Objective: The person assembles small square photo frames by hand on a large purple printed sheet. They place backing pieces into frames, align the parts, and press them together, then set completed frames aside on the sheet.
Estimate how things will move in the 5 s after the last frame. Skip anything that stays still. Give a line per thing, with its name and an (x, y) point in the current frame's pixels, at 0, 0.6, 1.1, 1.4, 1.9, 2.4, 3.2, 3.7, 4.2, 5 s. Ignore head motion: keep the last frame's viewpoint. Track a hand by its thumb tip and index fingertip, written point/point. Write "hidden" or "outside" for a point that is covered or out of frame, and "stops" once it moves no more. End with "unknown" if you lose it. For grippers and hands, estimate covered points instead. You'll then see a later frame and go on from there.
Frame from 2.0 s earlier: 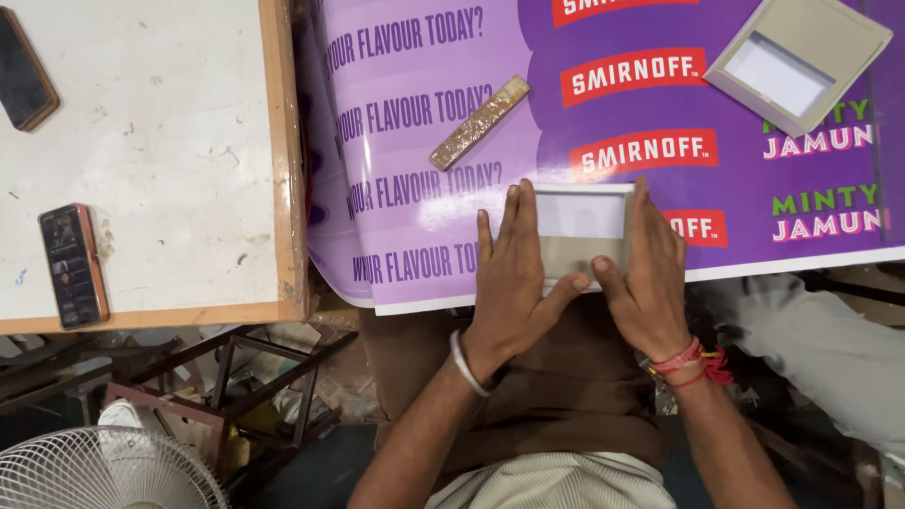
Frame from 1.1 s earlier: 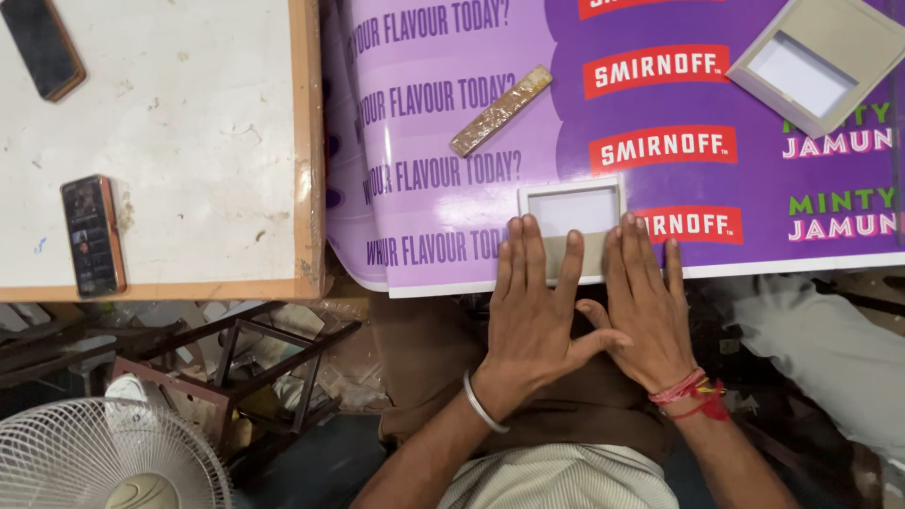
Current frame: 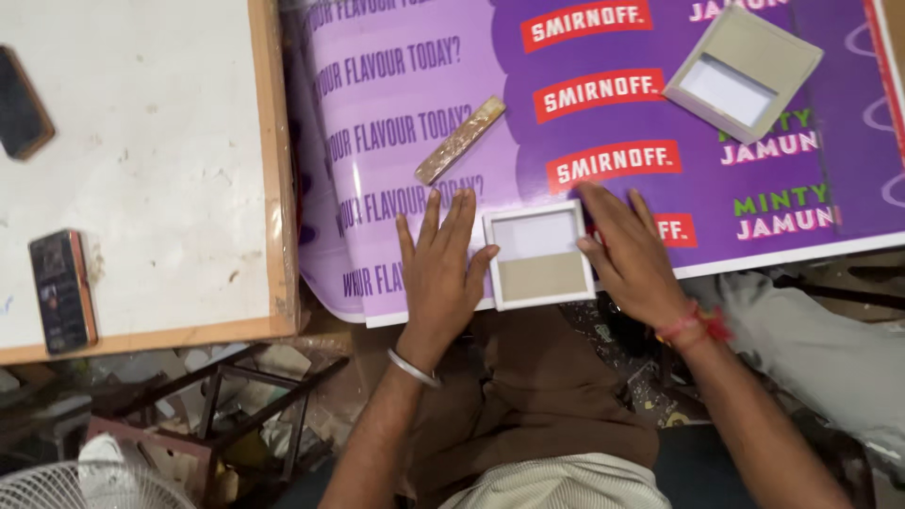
small square cardboard frame: (539, 254) (543, 244) (546, 257) (447, 39) (416, 33) stops
small square cardboard frame: (744, 78) (744, 78) (744, 78) (745, 78) (579, 238) (580, 228) (575, 267) (577, 269) (577, 274) (571, 275)
left hand: (496, 246)/(468, 196) (497, 231)/(475, 180) (531, 298)/(536, 244) (503, 132)/(516, 60) (525, 268)/(500, 222) (584, 299)/(517, 217) (545, 253)/(498, 187) (577, 295)/(524, 215) (543, 287)/(506, 225) (529, 300)/(511, 288)
right hand: (584, 237)/(591, 185) (586, 165)/(582, 141) (633, 273)/(653, 217) (698, 136)/(759, 68) (618, 276)/(593, 258) (607, 268)/(638, 201) (651, 262)/(665, 221) (596, 286)/(633, 235) (645, 278)/(650, 237) (623, 297)/(629, 260)

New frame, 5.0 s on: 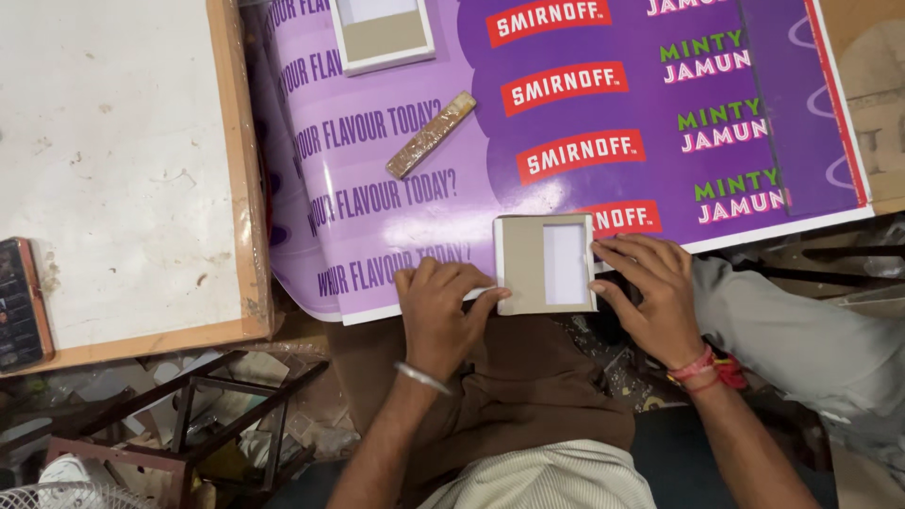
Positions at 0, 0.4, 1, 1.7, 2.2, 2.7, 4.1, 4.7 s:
small square cardboard frame: (544, 264) (540, 266) (527, 235) (519, 218) (536, 267) (529, 258) (526, 253) (516, 275)
left hand: (506, 291)/(487, 281) (517, 281)/(492, 275) (489, 276)/(486, 234) (483, 210)/(461, 208) (496, 259)/(461, 212) (549, 295)/(465, 224) (496, 223)/(469, 223) (540, 344)/(506, 229)
right hand: (596, 284)/(600, 248) (582, 274)/(587, 244) (573, 261)/(573, 216) (554, 214)/(575, 209) (608, 266)/(640, 221) (550, 286)/(576, 202) (523, 278)/(545, 211) (527, 279)/(526, 244)

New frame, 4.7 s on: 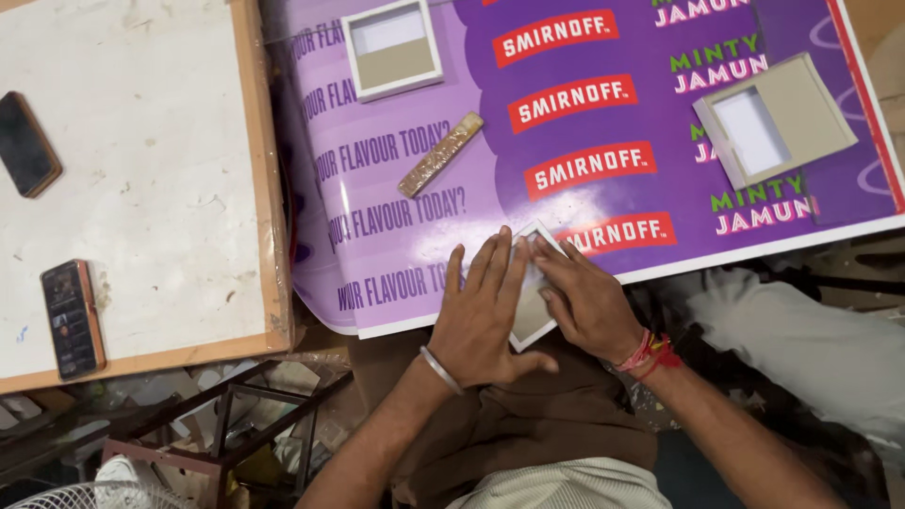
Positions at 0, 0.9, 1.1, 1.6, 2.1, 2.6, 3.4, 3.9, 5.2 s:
small square cardboard frame: (530, 287) (539, 280) (544, 265) (485, 23) (485, 23) (485, 23) (485, 23) (485, 23) hidden
small square cardboard frame: (775, 120) (775, 120) (775, 120) (750, 132) (537, 290) (534, 253) (536, 239) (527, 240) (527, 230)
left hand: (555, 357)/(518, 242) (557, 343)/(532, 232) (535, 315)/(564, 205) (566, 280)/(552, 207) (543, 318)/(469, 249) (562, 278)/(471, 220) (507, 253)/(473, 214) (496, 236)/(475, 203) (473, 245)/(471, 238)
right hand: (542, 291)/(539, 256) (547, 279)/(563, 258) (617, 259)/(655, 220) (755, 129)/(843, 81) (572, 308)/(594, 261) (548, 281)/(582, 222) (576, 240)/(581, 202) (576, 235)/(573, 206) (571, 245)/(573, 232)

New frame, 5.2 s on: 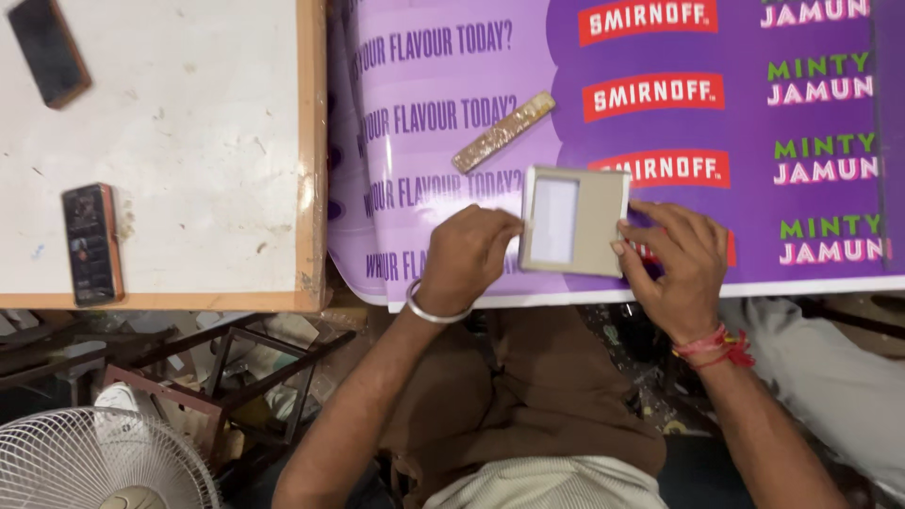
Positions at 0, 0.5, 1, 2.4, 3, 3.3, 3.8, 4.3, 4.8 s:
small square cardboard frame: (574, 221) (566, 222) (564, 214) (569, 238) (560, 250) (561, 246) (555, 249) (552, 245) (549, 251)
left hand: (518, 228)/(518, 220) (539, 184)/(516, 181) (535, 247)/(503, 231) (530, 240)/(512, 197) (563, 294)/(499, 214) (595, 310)/(540, 216) (574, 287)/(500, 202) (511, 246)/(492, 226) (523, 230)/(508, 220)
right hand: (619, 244)/(624, 231) (607, 242)/(615, 227) (602, 235)/(614, 223) (596, 278)/(604, 237) (574, 301)/(627, 245) (550, 280)/(597, 221) (547, 275)/(594, 197) (544, 266)/(604, 206) (537, 272)/(582, 208)

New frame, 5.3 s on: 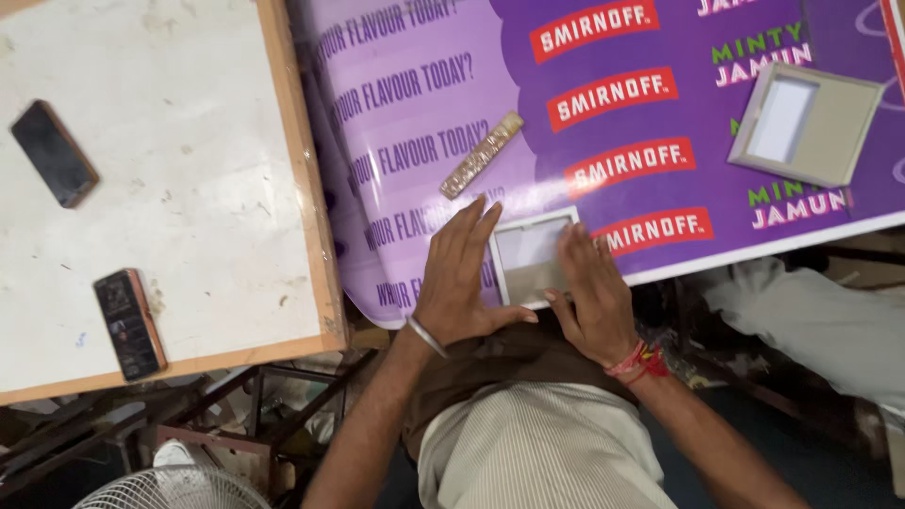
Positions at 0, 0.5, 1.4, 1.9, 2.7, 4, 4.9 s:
small square cardboard frame: (540, 257) (559, 213) hidden hidden hidden hidden hidden
small square cardboard frame: (806, 123) (806, 123) (564, 261) (572, 252) (576, 265) (547, 253) (544, 260)
left hand: (534, 322)/(493, 211) (549, 278)/(551, 161) (542, 316)/(491, 242) (601, 321)/(570, 227) (588, 293)/(548, 211) (574, 343)/(508, 254) (518, 258)/(495, 248)
right hand: (544, 288)/(563, 235) (581, 289)/(637, 213) (553, 313)/(586, 262) (559, 285)/(603, 232) (586, 285)/(631, 229) (555, 325)/(590, 255) (577, 243)/(599, 241)

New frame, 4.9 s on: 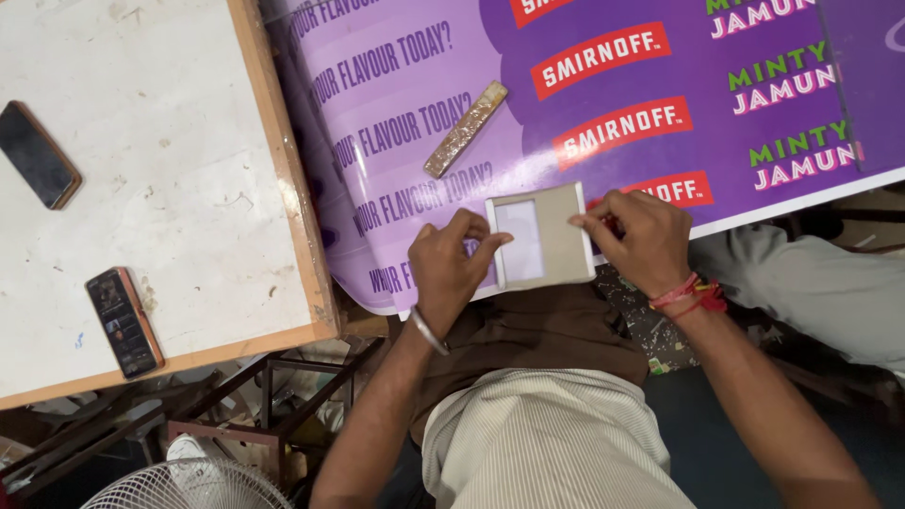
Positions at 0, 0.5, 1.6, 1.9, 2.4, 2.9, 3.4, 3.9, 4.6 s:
small square cardboard frame: (540, 238) (543, 246) (527, 185) (539, 193) (537, 199) (543, 222) (541, 223) stops
left hand: (512, 236)/(487, 228) (506, 299)/(498, 194) (568, 233)/(500, 147) (579, 281)/(524, 174) (583, 310)/(511, 212) (582, 272)/(514, 187) (596, 280)/(534, 183) (553, 269)/(485, 202) (541, 318)/(504, 253)
right hand: (572, 217)/(595, 214) (583, 283)/(577, 174) (530, 222)/(566, 143) (548, 234)/(563, 156) (544, 271)/(582, 191) (544, 231)/(558, 162) (539, 232)/(555, 167) (542, 266)/(572, 185) (538, 254)/(567, 186)

